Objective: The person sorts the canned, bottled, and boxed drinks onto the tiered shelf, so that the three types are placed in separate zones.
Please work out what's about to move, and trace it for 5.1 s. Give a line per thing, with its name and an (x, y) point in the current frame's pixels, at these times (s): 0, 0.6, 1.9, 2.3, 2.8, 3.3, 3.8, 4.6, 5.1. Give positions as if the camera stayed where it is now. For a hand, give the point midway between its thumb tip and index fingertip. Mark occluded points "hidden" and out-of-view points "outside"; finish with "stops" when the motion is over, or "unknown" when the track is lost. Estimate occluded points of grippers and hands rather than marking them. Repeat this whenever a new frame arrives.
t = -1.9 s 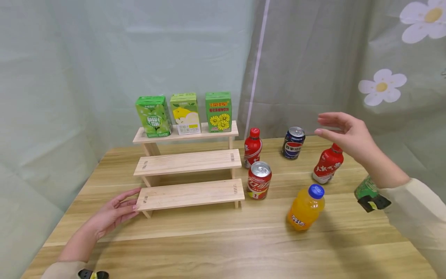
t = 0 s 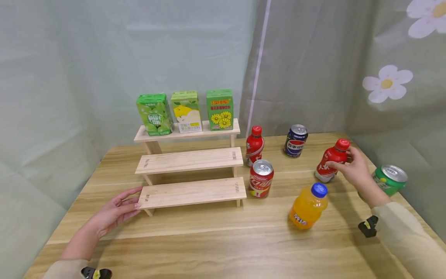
red plastic bottle with red cap: (331, 162) (331, 145) (284, 119) (247, 141) (219, 152) (192, 159) (173, 146) (157, 143) (151, 144)
right hand: (328, 154) (328, 138) (280, 107) (243, 131) (207, 144) (178, 152) (160, 138) (144, 136) (138, 133)

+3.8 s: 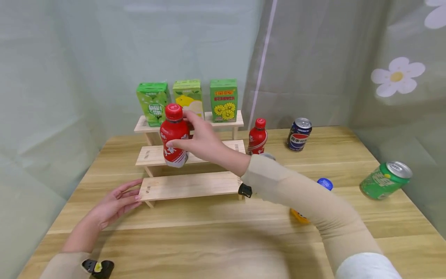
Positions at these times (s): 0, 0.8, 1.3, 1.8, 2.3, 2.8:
red plastic bottle with red cap: (175, 137) (158, 134) (152, 135) stops
right hand: (162, 130) (145, 126) (138, 124) (137, 123) (140, 120) (153, 114)

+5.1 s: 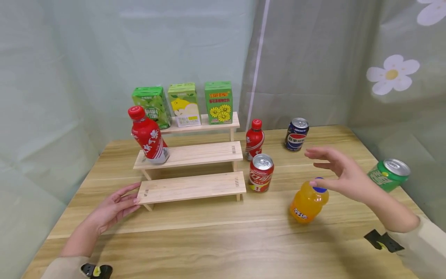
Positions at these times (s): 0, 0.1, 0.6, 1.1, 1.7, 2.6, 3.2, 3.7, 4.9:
orange Fanta bottle with blue cap: (309, 201) (309, 201) (309, 201) (308, 201) (309, 202) (305, 196) (290, 179) (260, 166) (201, 142)
right hand: (302, 166) (304, 170) (307, 184) (307, 192) (309, 194) (305, 188) (289, 170) (256, 154) (191, 128)

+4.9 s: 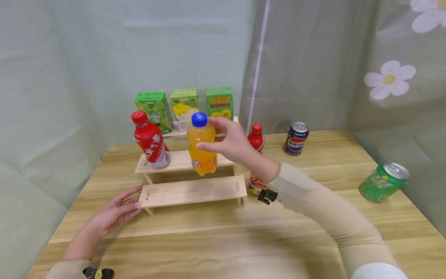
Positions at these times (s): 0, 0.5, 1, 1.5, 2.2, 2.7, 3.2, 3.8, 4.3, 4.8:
orange Fanta bottle with blue cap: (202, 146) (194, 140) (189, 139) stops
right hand: (193, 132) (184, 127) (178, 125) (176, 124) (191, 123) (226, 120) (252, 125) (251, 135) (249, 140) (249, 140)

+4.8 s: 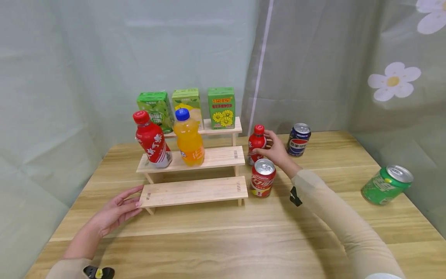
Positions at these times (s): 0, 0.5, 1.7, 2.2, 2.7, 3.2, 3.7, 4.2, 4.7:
red plastic bottle with red cap: (256, 145) (258, 145) (266, 125) (248, 127) (229, 132) (223, 135) stops
right hand: (251, 141) (253, 141) (262, 116) (243, 118) (222, 124) (215, 128) (215, 127) (219, 128) (228, 133)

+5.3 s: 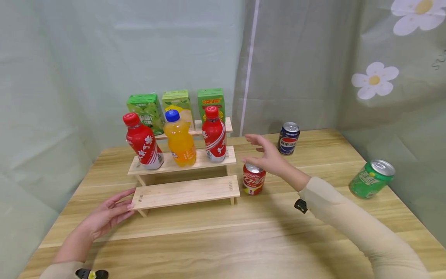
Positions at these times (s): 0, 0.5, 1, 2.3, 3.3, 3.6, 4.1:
red Coca-Cola can: (254, 178) (254, 178) (253, 177) (255, 198) (197, 202) (180, 195) (158, 186)
right hand: (236, 147) (244, 161) (247, 168) (248, 191) (189, 194) (171, 187) (148, 179)

